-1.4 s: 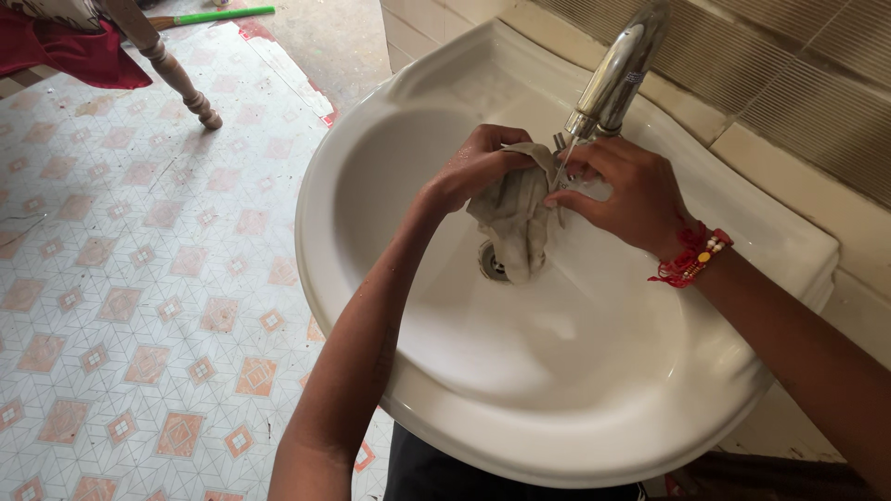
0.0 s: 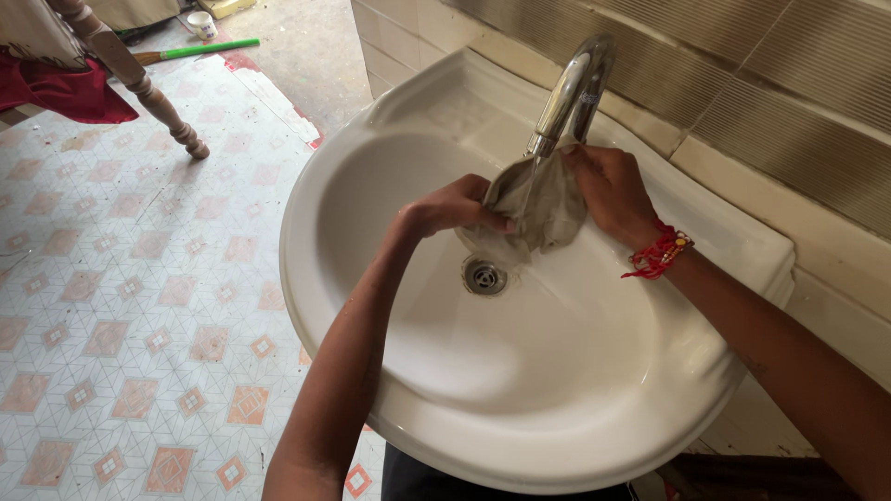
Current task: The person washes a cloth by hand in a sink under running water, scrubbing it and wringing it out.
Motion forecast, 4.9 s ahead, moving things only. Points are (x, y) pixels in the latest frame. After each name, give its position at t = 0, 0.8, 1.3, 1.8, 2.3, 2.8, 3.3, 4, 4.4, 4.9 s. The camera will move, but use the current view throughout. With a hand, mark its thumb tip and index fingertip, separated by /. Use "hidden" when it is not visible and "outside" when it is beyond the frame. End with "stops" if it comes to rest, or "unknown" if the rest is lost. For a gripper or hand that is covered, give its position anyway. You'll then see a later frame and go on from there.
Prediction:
grey-beige cloth: (533, 205) (523, 216) (507, 202) (503, 210) (513, 198) (510, 223) (504, 269) (505, 265) (509, 261) (501, 274)
left hand: (506, 233)/(505, 213) (517, 229)/(519, 207) (503, 173)/(527, 204) (514, 191)/(519, 221) (516, 230)/(518, 197) (516, 234)/(503, 231) (515, 230)/(503, 238) (504, 202)/(507, 209) (503, 205)/(505, 211) (520, 234)/(521, 216)
right hand: (570, 148)/(567, 174) (556, 160)/(547, 199) (558, 175)/(528, 195) (547, 206)/(536, 206) (557, 191)/(541, 201) (526, 236)/(528, 220) (539, 214)/(527, 196) (522, 238)/(533, 195) (544, 225)/(540, 199) (526, 231)/(531, 206)

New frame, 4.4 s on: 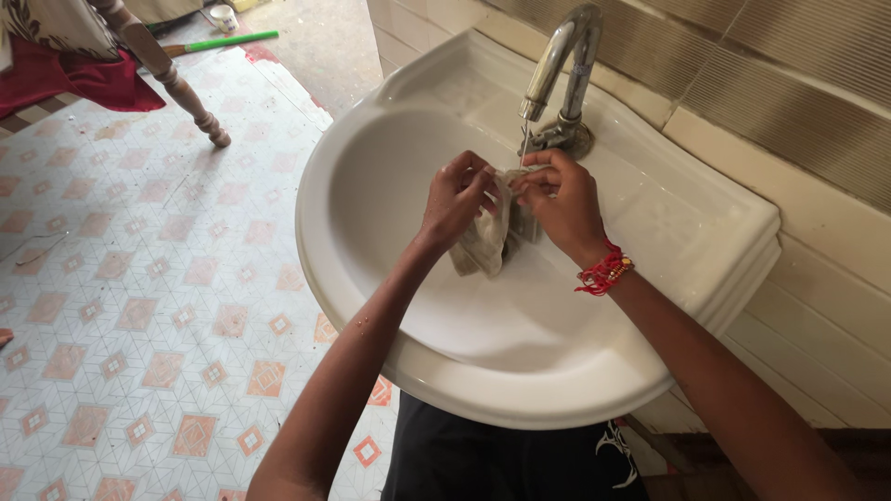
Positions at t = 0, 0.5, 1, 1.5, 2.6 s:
grey-beige cloth: (494, 223) (487, 234) (484, 226) (473, 224) (484, 229)
left hand: (488, 170)/(491, 176) (503, 196)/(505, 181) (486, 172)/(484, 176) (468, 159)/(466, 167) (484, 171)/(494, 198)
right hand: (525, 187)/(522, 163) (508, 193)/(513, 170) (510, 191)/(508, 176) (507, 201)/(495, 200) (505, 203)/(505, 187)

